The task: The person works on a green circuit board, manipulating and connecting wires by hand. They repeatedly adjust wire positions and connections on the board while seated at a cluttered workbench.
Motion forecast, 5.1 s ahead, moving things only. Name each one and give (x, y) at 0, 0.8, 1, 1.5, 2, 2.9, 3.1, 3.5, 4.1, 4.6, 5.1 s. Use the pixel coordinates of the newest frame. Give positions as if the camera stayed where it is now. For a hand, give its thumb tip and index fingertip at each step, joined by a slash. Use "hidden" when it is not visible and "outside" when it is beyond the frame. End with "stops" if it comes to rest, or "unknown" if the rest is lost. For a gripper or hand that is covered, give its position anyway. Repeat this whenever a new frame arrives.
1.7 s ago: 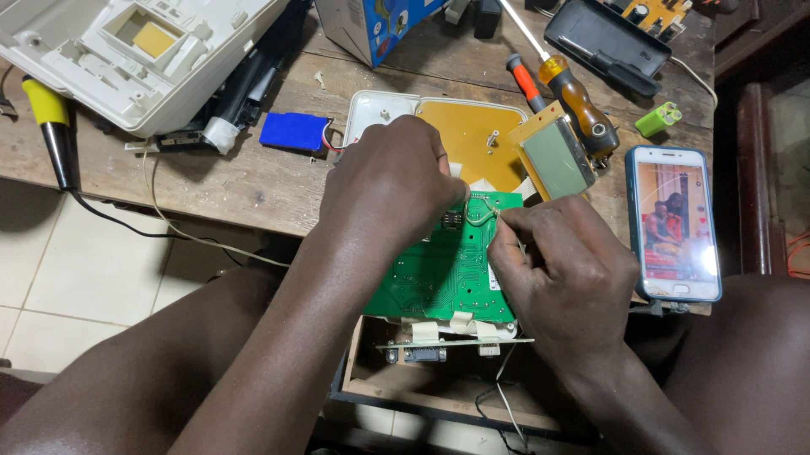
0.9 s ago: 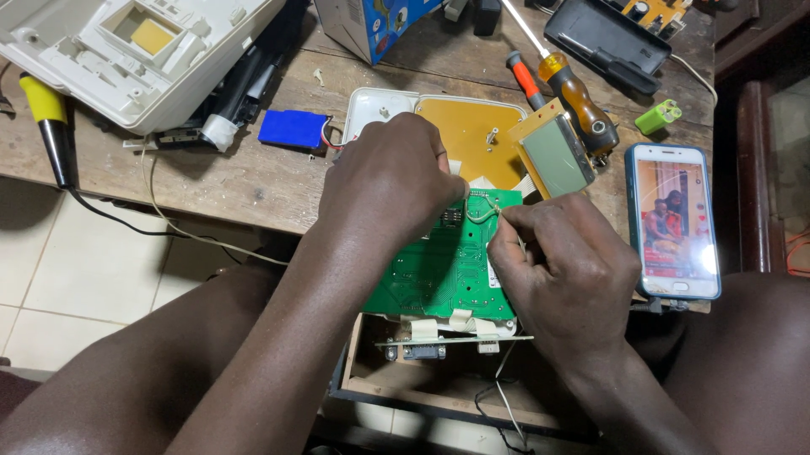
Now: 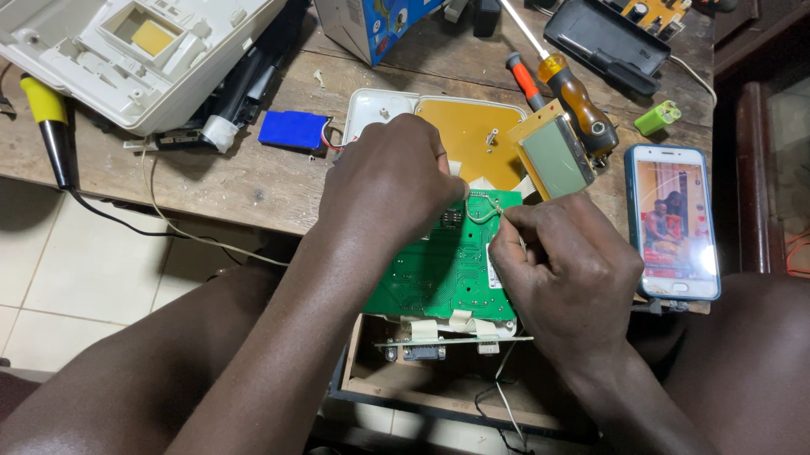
left hand: (445, 188)/(437, 188) (445, 189)/(438, 188) (443, 191)/(437, 191) (455, 193)/(425, 196) (455, 189)/(433, 191) (436, 195)/(416, 191) (441, 194)/(424, 194) (445, 191)/(429, 195) stops

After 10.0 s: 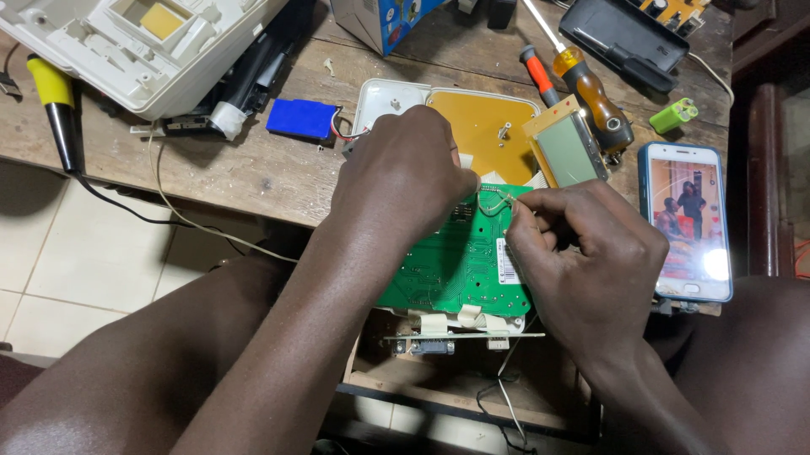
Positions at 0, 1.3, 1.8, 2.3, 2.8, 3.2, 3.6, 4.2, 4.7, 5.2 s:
thin beige cable with split wire ends: (489, 210) (489, 211) (488, 210) (487, 211) (487, 212) (488, 212) (490, 204) (523, 189) (454, 156) (544, 192)
left hand: (460, 182)/(444, 176) (459, 181)/(442, 176) (457, 182)/(442, 178) (456, 182)/(443, 182) (455, 182)/(441, 183) (453, 182)/(442, 182) (458, 174)/(441, 186) (530, 168)/(530, 147) (551, 154)/(539, 151) (545, 189)/(541, 194)
right hand: (527, 204)/(520, 210) (536, 209)/(525, 213) (536, 210)/(526, 212) (533, 210)/(522, 213) (535, 209)/(523, 213) (534, 209)/(521, 214) (532, 202)/(529, 205) (522, 220)/(536, 198) (550, 205)/(560, 205) (560, 201)/(561, 185)

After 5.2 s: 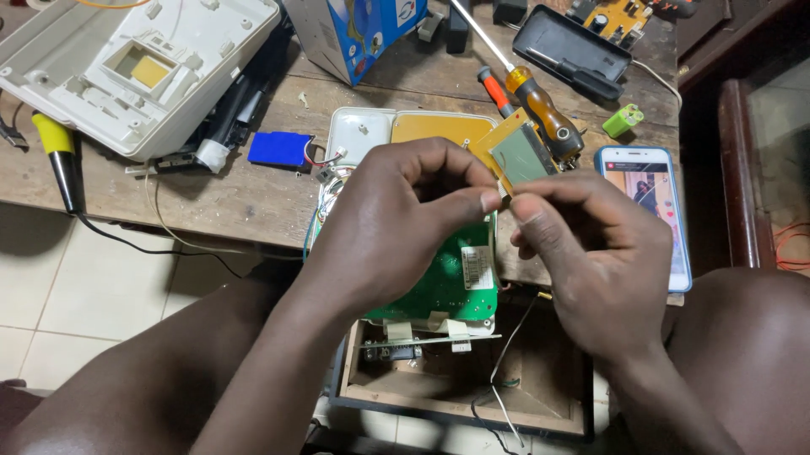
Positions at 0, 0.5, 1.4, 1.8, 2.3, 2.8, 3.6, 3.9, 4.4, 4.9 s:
thin beige cable with split wire ends: (501, 198) (506, 209) (460, 188) (456, 189) (464, 191) (459, 189) (473, 191) (456, 189) (475, 193) (461, 190)
left hand: (499, 195)/(496, 200) (503, 215)/(497, 224) (502, 187)/(497, 178) (496, 187)/(495, 179) (510, 194)/(503, 184) (502, 187)/(497, 181) (514, 197)/(516, 185) (498, 189)/(500, 180) (515, 201)/(520, 188) (499, 196)/(507, 180)
right hand: (517, 205)/(519, 191) (522, 200)/(527, 192) (507, 202)/(518, 188) (507, 200)/(517, 197) (529, 204)/(515, 225) (532, 194)/(518, 200) (533, 213)/(544, 239) (516, 207)/(528, 202) (532, 214)/(542, 233) (522, 205)/(527, 204)

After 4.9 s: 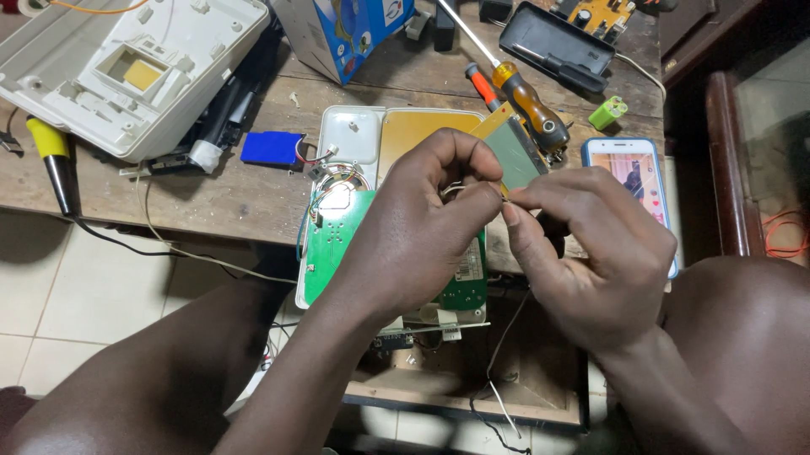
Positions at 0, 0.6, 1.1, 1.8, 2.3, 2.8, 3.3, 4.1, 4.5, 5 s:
thin beige cable with split wire ends: (452, 188) (453, 190) (461, 184) (490, 186) (507, 187) (503, 192) (497, 183) (470, 189) (503, 187) (510, 186)
left hand: (489, 193)/(496, 177) (495, 187)/(495, 178) (501, 184)/(500, 172) (491, 175)/(485, 162) (500, 181)/(494, 167) (497, 180)/(492, 168) (490, 175)/(490, 160) (504, 184)/(512, 172) (499, 177)/(496, 164) (498, 182)/(497, 169)
right hand: (511, 201)/(516, 200) (521, 206)/(519, 196) (517, 196)/(519, 194) (501, 197)/(526, 172) (521, 186)/(526, 183) (518, 192)/(517, 204) (511, 192)/(532, 167) (539, 188)/(528, 214) (516, 194)/(524, 173) (525, 184)/(518, 195)

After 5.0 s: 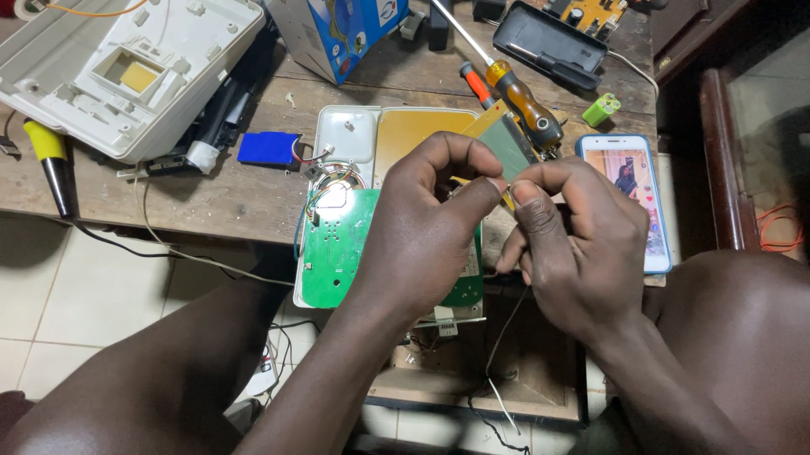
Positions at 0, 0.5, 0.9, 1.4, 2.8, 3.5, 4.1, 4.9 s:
thin beige cable with split wire ends: (506, 186) (440, 248) (434, 224) (458, 204) (464, 219) (472, 222) (464, 210) (437, 211)
left hand: (494, 182)/(493, 169) (493, 193)/(480, 186) (469, 171)/(458, 175) (436, 156)/(447, 159) (442, 188)/(449, 185) (447, 200)/(455, 197) (440, 192)/(448, 197) (410, 213)/(413, 207)
right hand: (521, 184)/(514, 195) (534, 175)/(526, 200) (555, 164)/(512, 189) (458, 226)/(463, 211) (450, 227)/(461, 193) (477, 223)/(470, 212) (455, 218)/(461, 205) (439, 218)/(441, 218)

